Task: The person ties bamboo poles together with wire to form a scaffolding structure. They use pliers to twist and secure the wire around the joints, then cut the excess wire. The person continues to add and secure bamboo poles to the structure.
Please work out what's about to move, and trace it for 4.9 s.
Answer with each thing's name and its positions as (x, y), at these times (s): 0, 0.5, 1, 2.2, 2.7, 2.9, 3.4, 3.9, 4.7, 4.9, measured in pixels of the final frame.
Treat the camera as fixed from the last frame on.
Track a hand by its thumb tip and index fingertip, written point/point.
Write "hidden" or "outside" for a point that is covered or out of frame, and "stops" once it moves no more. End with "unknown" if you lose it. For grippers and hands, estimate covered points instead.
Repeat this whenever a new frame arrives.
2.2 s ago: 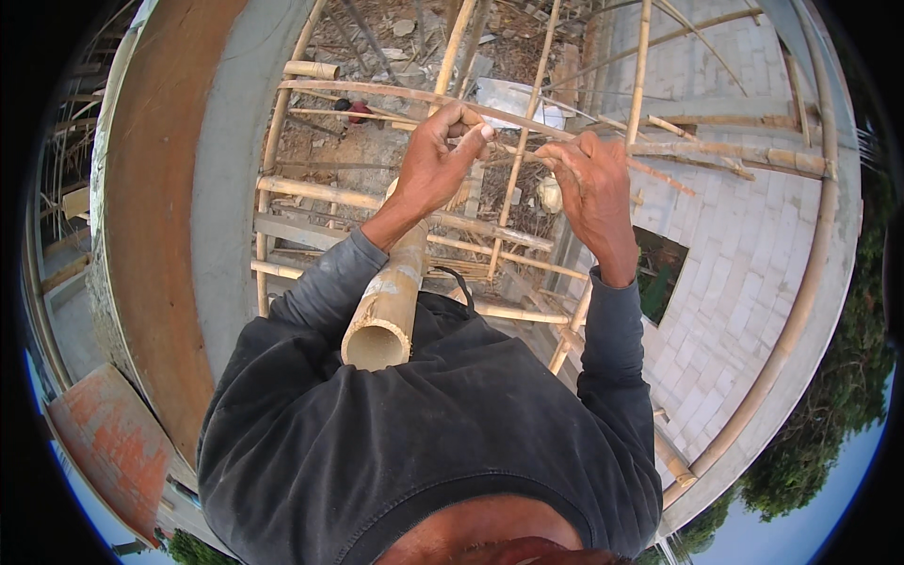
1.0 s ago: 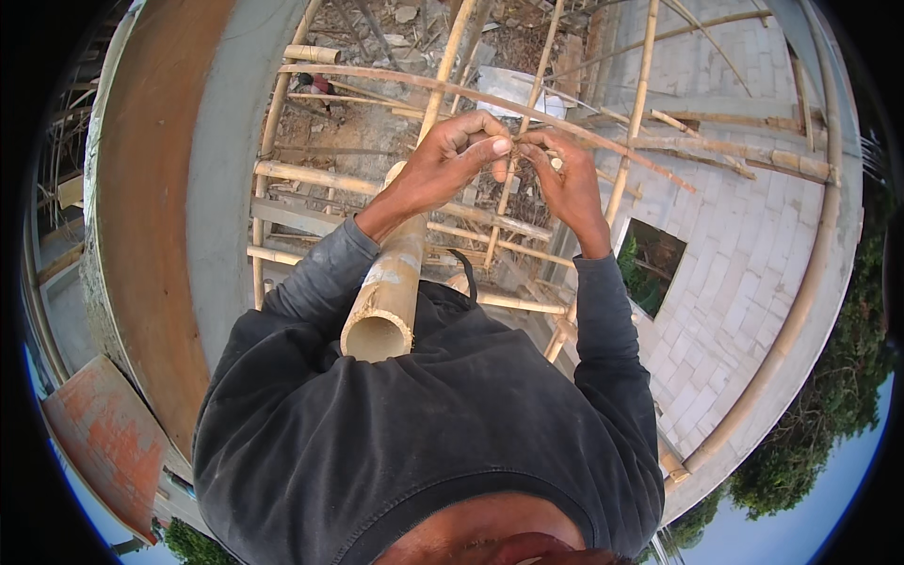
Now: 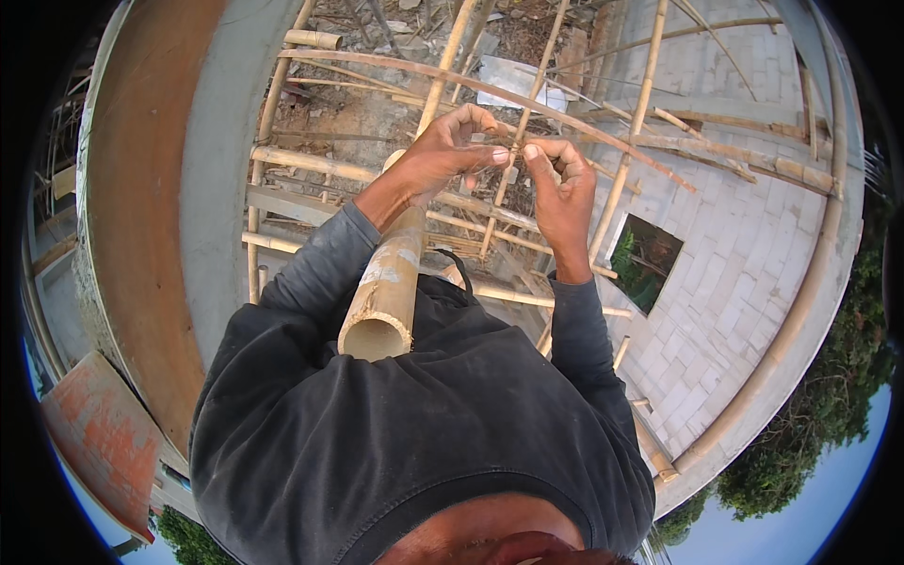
thin metal tie wire: (517, 147) (512, 146) (491, 159) (505, 126) (481, 142) (500, 147) (489, 159) (492, 158) (478, 159) (480, 160)
left hand: (505, 153)/(497, 133) (500, 144)/(486, 133) (491, 131)/(482, 140) (504, 128)/(489, 119) (479, 132)/(475, 124) (486, 158)/(487, 151) (476, 160)/(470, 155) (481, 163)/(477, 153) (467, 185)/(480, 130) (473, 193)/(486, 141)
right hand: (532, 151)/(530, 150) (521, 152)/(523, 155) (513, 164)/(518, 163) (499, 137)/(508, 133) (498, 166)/(496, 131) (530, 139)/(523, 99) (509, 177)/(517, 163) (511, 160)/(521, 152) (487, 158)/(497, 141) (489, 162)/(492, 150)

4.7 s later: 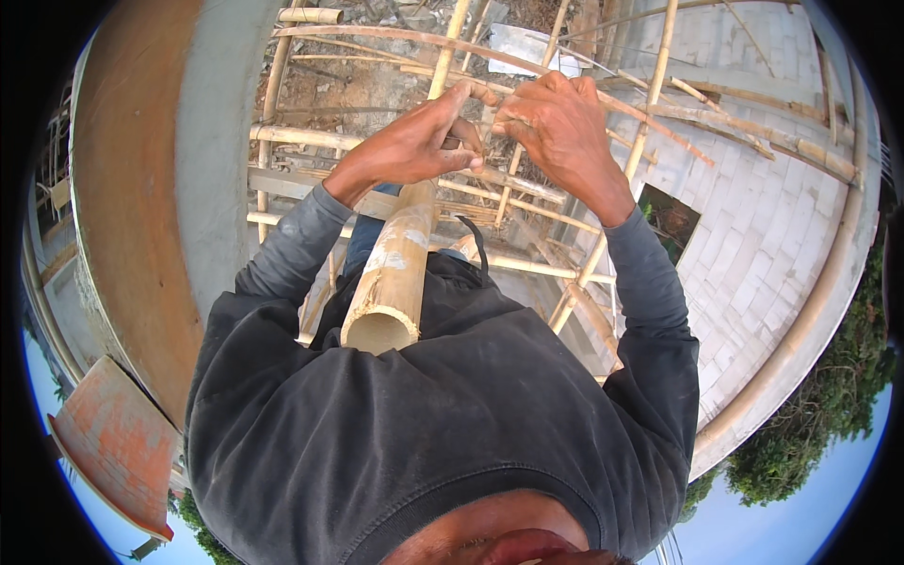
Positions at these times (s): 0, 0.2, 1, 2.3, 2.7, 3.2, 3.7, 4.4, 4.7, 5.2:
thin metal tie wire: (489, 130) (491, 132) (516, 145) (499, 117) (521, 145) (505, 135) (504, 110) (520, 101) (526, 87) (496, 96)
left hand: (477, 159)/(490, 99) (484, 167)/(496, 111) (496, 148)/(492, 130) (497, 155)/(492, 126) (497, 154)/(496, 122) (480, 123)/(472, 98) (495, 145)/(491, 117) (485, 109)/(476, 92) (486, 93)/(476, 85) (455, 70)/(485, 82)
right hand: (498, 129)/(508, 111) (500, 133)/(504, 120) (559, 155)/(544, 142) (517, 122)/(514, 111) (553, 137)/(552, 133) (545, 151)/(541, 143) (539, 95)/(533, 85) (552, 104)/(557, 92) (550, 93)/(568, 76) (505, 105)/(504, 107)

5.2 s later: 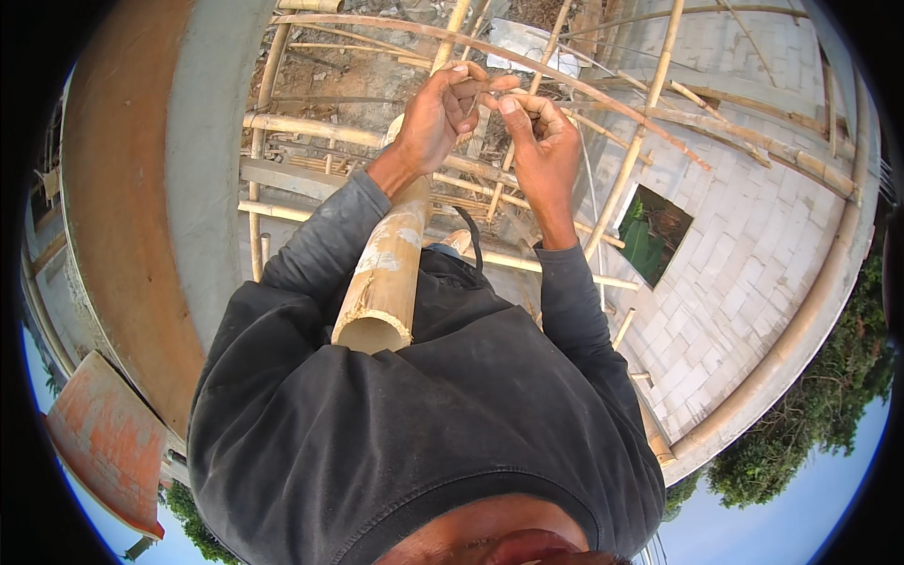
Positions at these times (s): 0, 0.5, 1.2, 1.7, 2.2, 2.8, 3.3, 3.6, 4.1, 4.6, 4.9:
thin metal tie wire: (497, 93) (487, 89) (498, 98) (505, 109) (506, 117) (506, 123) (510, 110) (514, 99) (533, 95) (514, 130) (526, 159)
left hand: (457, 64)/(486, 78) (475, 70)/(493, 74) (495, 87)/(501, 84) (501, 102)/(504, 95) (497, 115)/(495, 114) (502, 117)/(499, 116) (500, 107)/(492, 104) (509, 92)/(498, 90) (322, 36)/(328, 42) (269, 46)/(273, 53) (295, 30)/(292, 40)
right hand: (507, 103)/(505, 104) (495, 101)/(493, 99) (504, 104)/(492, 97) (515, 116)/(505, 115) (511, 130)/(521, 131) (507, 131)/(510, 127) (521, 122)/(527, 123) (487, 130)/(492, 123) (687, 209)/(677, 211) (707, 271)/(701, 268) (733, 316)/(731, 318)

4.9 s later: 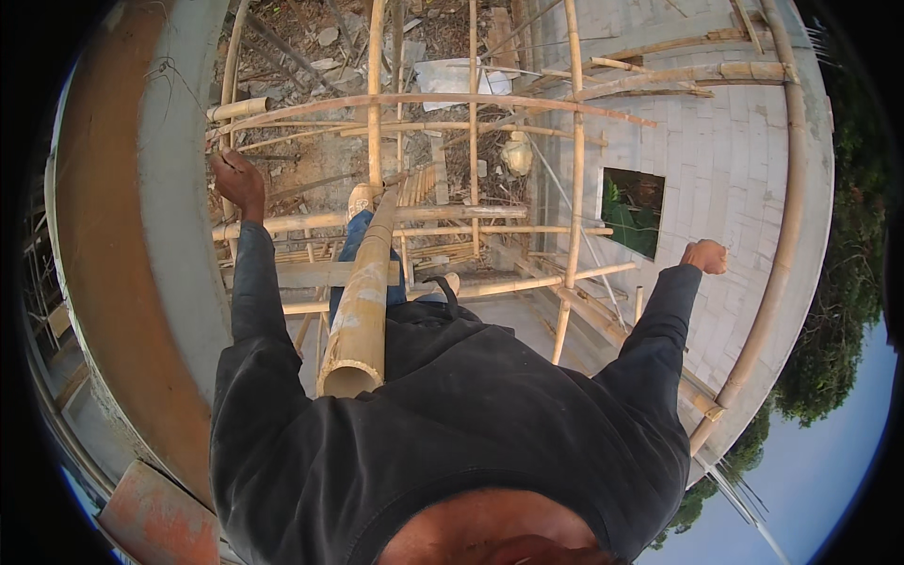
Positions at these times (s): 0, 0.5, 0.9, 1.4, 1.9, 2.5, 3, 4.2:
thin metal tie wire: (459, 191) (506, 111) (457, 109) (301, 108) (254, 115) (226, 133) (305, 95) (452, 154)
left hand: (225, 150)/(226, 159) (403, 92)/(404, 113) (426, 112)/(423, 137) (307, 110)/(311, 133) (264, 112)/(273, 131) (222, 131)/(236, 135) (305, 93)/(288, 115) (418, 128)/(390, 112)
right hand: (722, 245)/(721, 248) (613, 132)/(611, 138) (502, 93)/(494, 82) (449, 243)/(453, 236) (447, 266)/(439, 259) (442, 236)/(472, 209) (487, 218)/(514, 197) (466, 157)/(463, 156)

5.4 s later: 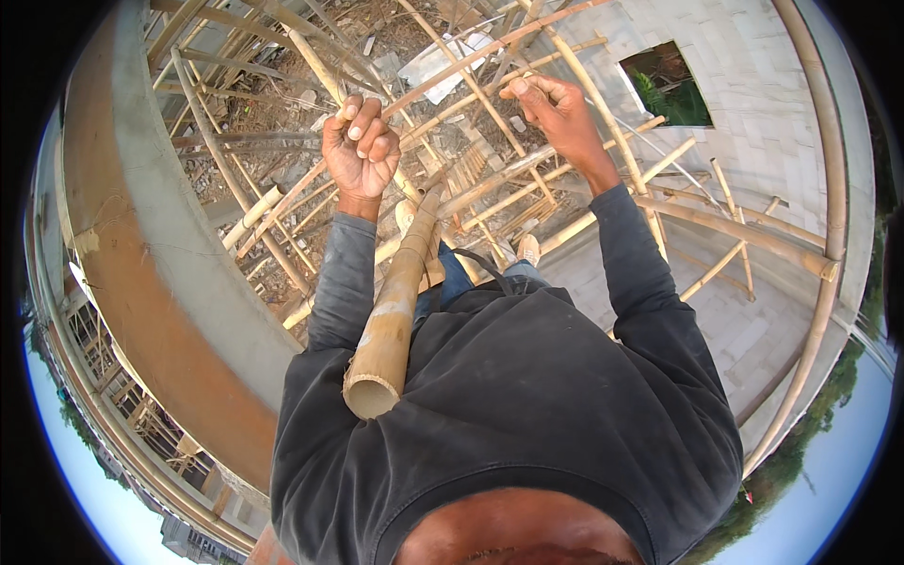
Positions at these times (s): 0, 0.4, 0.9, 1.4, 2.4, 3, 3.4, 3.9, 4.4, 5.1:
thin metal tie wire: (424, 102) (447, 117) (511, 45) (482, 80) (454, 132) (433, 137) (433, 133) (466, 104) (461, 108) (431, 138)
left hand: (345, 109)/(349, 118) (399, 103)/(415, 101) (460, 129)/(477, 134) (454, 127)/(463, 137) (436, 131)/(430, 132) (414, 125)/(417, 128) (412, 122)/(413, 124) (432, 124)/(434, 118) (428, 123)/(441, 121) (420, 115)/(435, 117)
right hand: (513, 89)/(502, 96) (450, 122)/(452, 125) (509, 51)/(504, 57) (509, 53)/(490, 59) (474, 134)/(468, 119) (458, 151)/(454, 145) (454, 141)/(452, 136) (491, 103)/(487, 98) (484, 109)/(479, 105) (444, 145)/(448, 128)

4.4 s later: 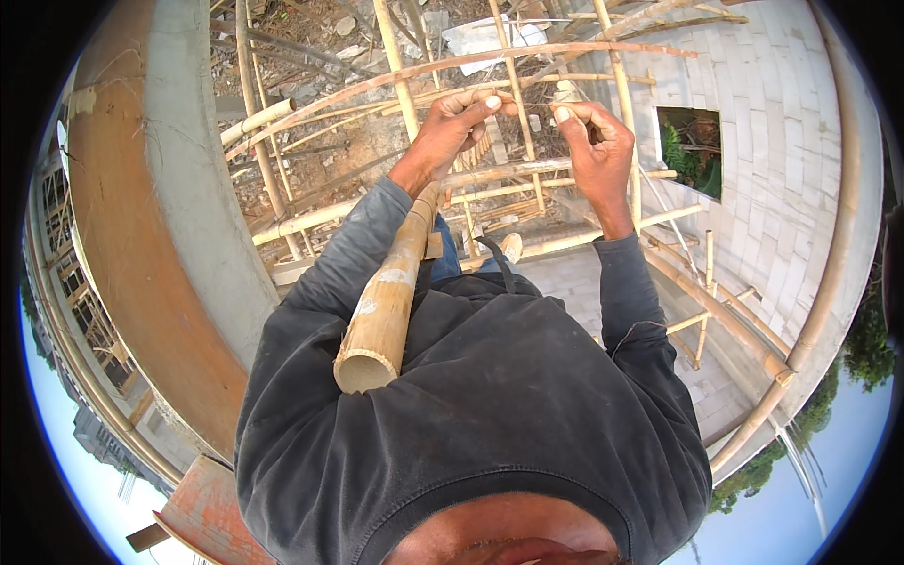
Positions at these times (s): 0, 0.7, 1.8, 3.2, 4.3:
thin metal tie wire: (537, 103) (492, 117) (505, 111) (499, 105) (501, 113)
left hand: (496, 102)/(507, 105) (491, 91)/(502, 98) (497, 100)/(488, 110) (487, 91)/(499, 102) (496, 95)/(503, 130)
right hand: (562, 115)/(557, 109) (504, 131)/(514, 115) (521, 126)/(521, 121) (505, 120)/(510, 116) (506, 126)/(511, 129)

